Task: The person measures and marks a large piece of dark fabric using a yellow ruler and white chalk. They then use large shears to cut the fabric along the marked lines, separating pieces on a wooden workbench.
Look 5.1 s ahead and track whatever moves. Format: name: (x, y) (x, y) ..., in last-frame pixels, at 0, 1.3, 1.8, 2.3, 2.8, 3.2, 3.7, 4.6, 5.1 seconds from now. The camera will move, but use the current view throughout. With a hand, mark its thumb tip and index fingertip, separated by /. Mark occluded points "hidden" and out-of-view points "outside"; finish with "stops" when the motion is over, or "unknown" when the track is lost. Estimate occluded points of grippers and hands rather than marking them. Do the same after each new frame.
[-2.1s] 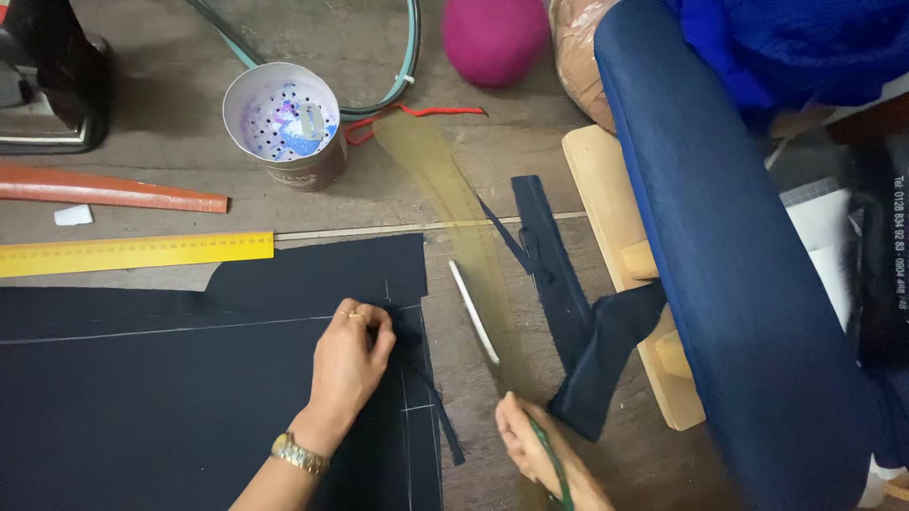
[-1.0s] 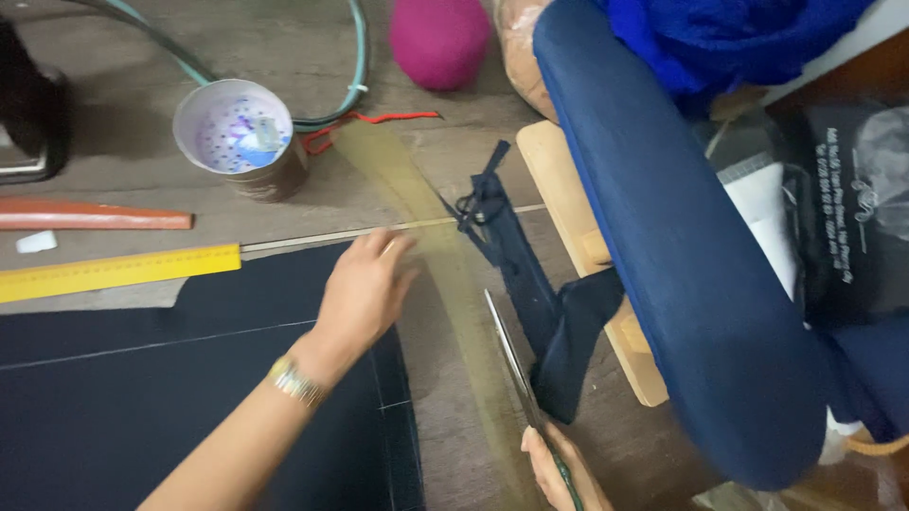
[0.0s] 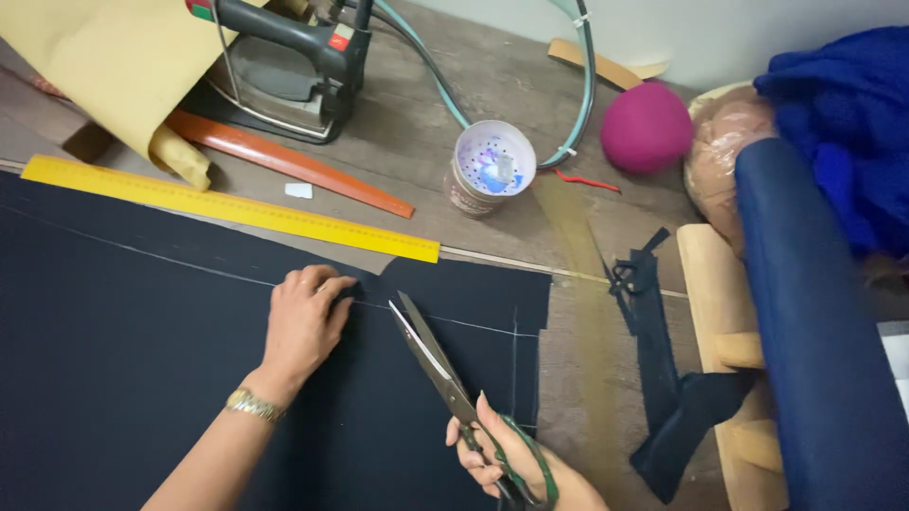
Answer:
large green-handled shears: (463, 407) (377, 390) (535, 443) (595, 413) (606, 374) (614, 363) stops
yellow straight ruler: (230, 210) (230, 210) (251, 193) (261, 200) stops
left hand: (348, 299)/(352, 281) (346, 284)/(358, 263) (374, 250)/(376, 226) (387, 269)/(388, 246) (447, 346)/(451, 302) (402, 314)/(406, 281) (407, 315)/(412, 279) stops
right hand: (481, 392)/(447, 438) (374, 369)/(358, 419) (519, 459)/(524, 480) (568, 435)/(600, 440) (598, 412)/(630, 391) (619, 381)/(629, 364) (546, 307)/(553, 315) stops

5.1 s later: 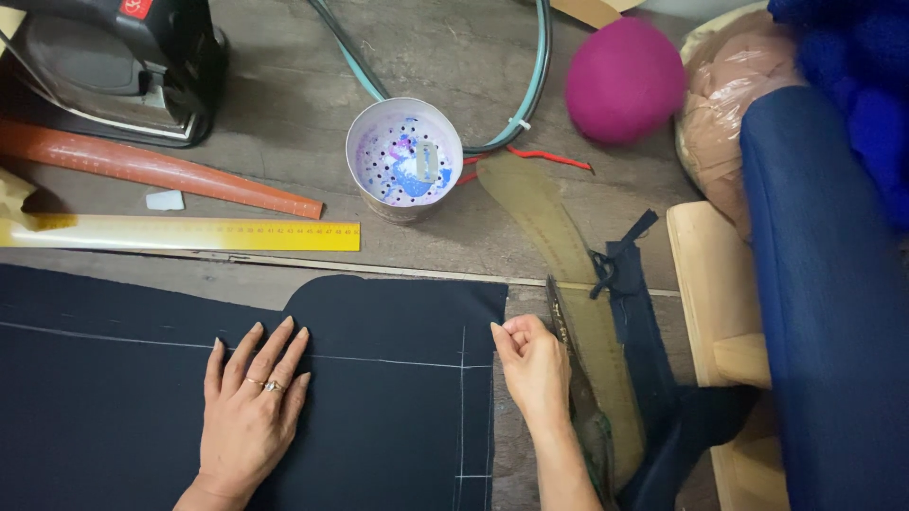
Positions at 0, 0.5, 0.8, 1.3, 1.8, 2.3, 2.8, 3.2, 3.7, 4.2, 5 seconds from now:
yellow straight ruler: (136, 233) (136, 233) (136, 233) (136, 233) (101, 234) (104, 234) (112, 238) (56, 385) outside outside (424, 471)
white tailor's chalk: (165, 200) (165, 200) (165, 200) (165, 200) (165, 200) (166, 205) (137, 217) (315, 367) outside outside (498, 320)
left hand: (306, 375)/(304, 332) (306, 374)/(305, 333) (306, 375)/(305, 332) (278, 384)/(269, 345) (95, 259)/(81, 227) (89, 255)/(82, 215) (97, 245)/(91, 231) (88, 408)/(58, 386) outside outside outside
right hand: (495, 327)/(504, 339) (495, 327)/(504, 337) (495, 328)/(507, 338) (501, 329)/(517, 335) (296, 278)/(292, 273) (180, 207)/(177, 196) (132, 224)/(136, 215) (323, 371)/(324, 370) outside outside (500, 320)/(503, 313)

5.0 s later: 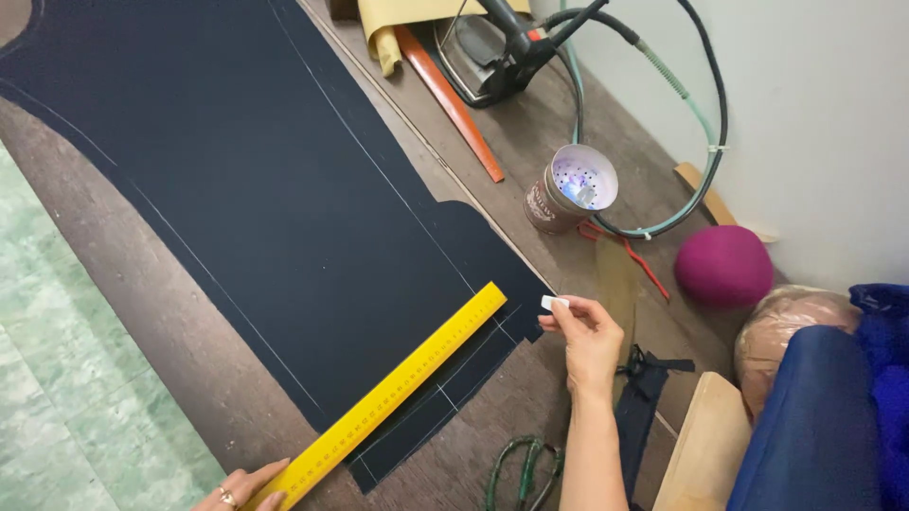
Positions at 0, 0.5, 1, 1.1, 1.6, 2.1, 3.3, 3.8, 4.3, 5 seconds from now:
yellow straight ruler: (366, 416) (367, 423) (371, 430) (371, 430) (337, 463) (332, 466) (342, 463) (341, 466) (342, 464) (494, 328)
white tailor's chalk: (554, 302) (561, 307) (554, 311) (553, 311) (548, 312) (543, 310) (541, 311) (540, 312) (543, 313) (526, 312)
left hand: (284, 492)/(290, 461) (282, 495)/(286, 468) (282, 500)/(288, 476) (282, 507)/(289, 476) (258, 507)/(265, 506) (278, 499)/(259, 495) outside outside outside (474, 363)/(482, 352)
right hand: (556, 302)/(560, 301) (567, 310)/(570, 306) (561, 312)/(563, 309) (560, 312)/(564, 309) (555, 313)/(561, 313) (551, 311)/(557, 308) (549, 309)/(554, 309) (550, 310)/(553, 312) (552, 310)/(557, 312) (531, 311)/(532, 304)

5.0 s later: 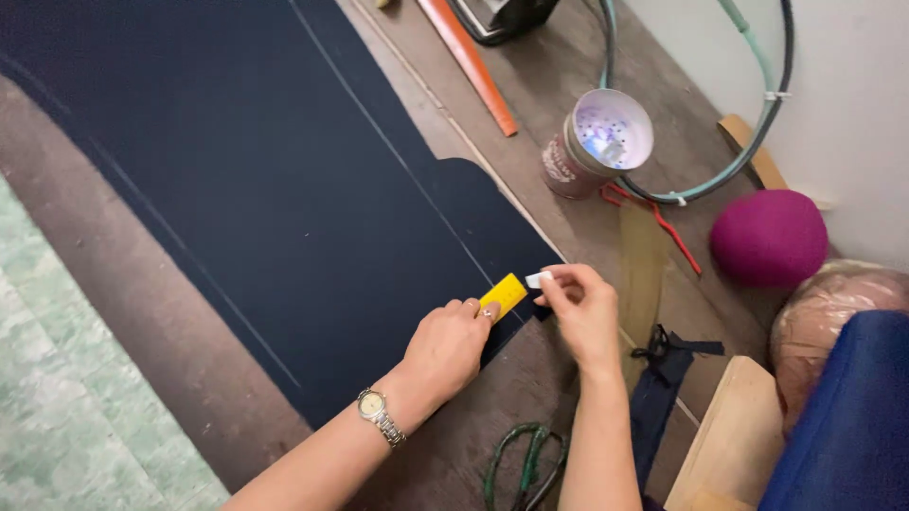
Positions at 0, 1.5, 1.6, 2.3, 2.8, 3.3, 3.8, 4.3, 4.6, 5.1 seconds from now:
yellow straight ruler: (500, 298) (381, 410) (364, 375) (264, 324) (258, 317) stops
white tailor's chalk: (537, 280) (538, 297) (538, 298) (517, 272) (495, 260) (488, 251) (492, 254) stops
left hand: (478, 335)/(487, 323) (235, 476)/(227, 486) (238, 477)/(240, 491) (174, 377)/(175, 390) (159, 373)/(164, 386) (158, 368)/(167, 380) (160, 365)/(164, 377) (157, 366)/(164, 374) stops
right hand: (543, 279)/(544, 272) (546, 293)/(546, 292) (545, 296)/(547, 295) (527, 270)/(529, 266) (503, 256)/(505, 253) (496, 247)/(497, 247) (499, 249)/(502, 247) (500, 252)/(505, 249) stops

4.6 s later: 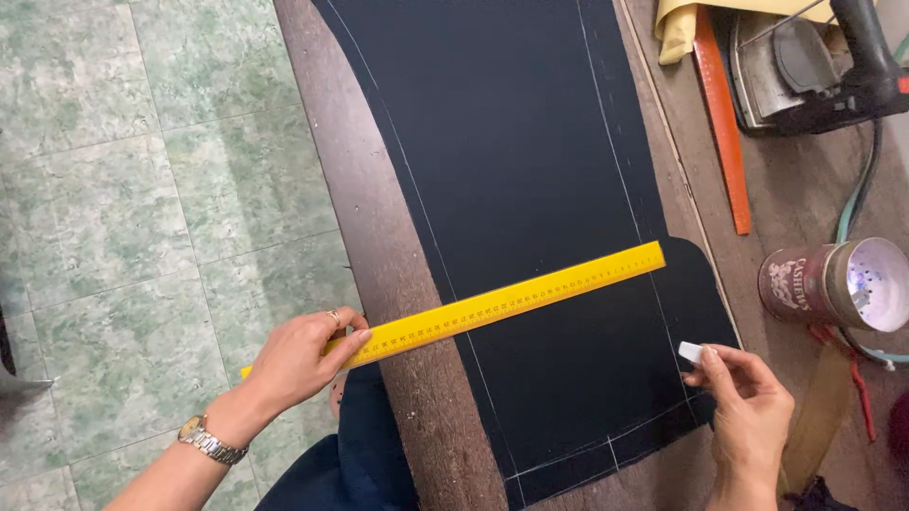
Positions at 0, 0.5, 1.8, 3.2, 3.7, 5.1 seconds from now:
yellow straight ruler: (457, 318) (456, 317) (542, 281) (538, 294) (548, 162) (629, 245)
white tailor's chalk: (692, 352) (689, 353) (667, 250) (604, 420) (600, 407) (709, 458)
left hand: (366, 333)/(359, 342) (364, 337)/(358, 341) (626, 279)/(633, 268) (498, 308)/(473, 313) (559, 180)/(545, 176) (562, 96)/(561, 81)
right hand: (706, 351)/(707, 349) (704, 354)/(705, 351) (670, 248)/(669, 246) (609, 429)/(604, 423) (600, 410)/(601, 396) (705, 466)/(706, 462)

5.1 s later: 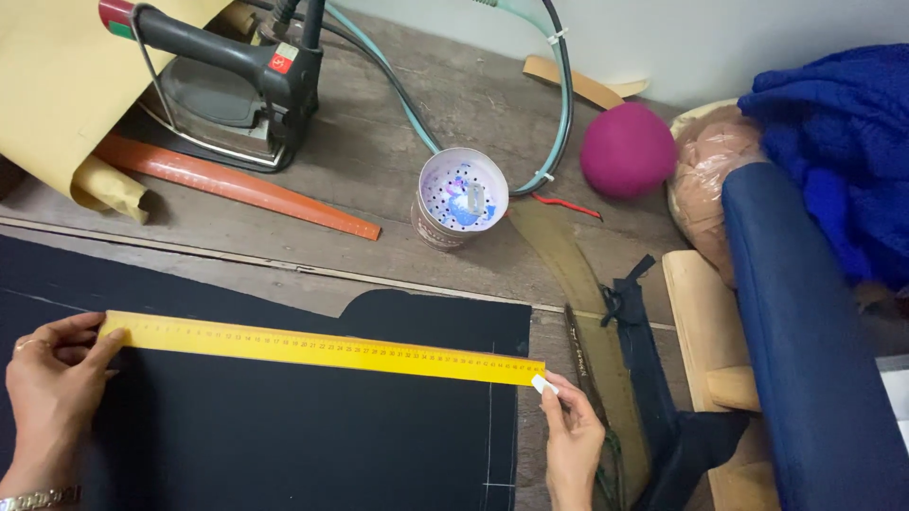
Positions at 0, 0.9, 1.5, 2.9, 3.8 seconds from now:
white tailor's chalk: (543, 385) (548, 387) (549, 389) (339, 325) (426, 302)
left hand: (122, 331)/(104, 321) (117, 330)/(103, 319) (116, 334)/(100, 320) (434, 423)/(418, 369) (443, 446)/(447, 365)
right hand: (546, 393)/(544, 390) (552, 394)/(551, 393) (553, 395)/(550, 394) (340, 321)/(342, 332) (429, 300)/(433, 302)

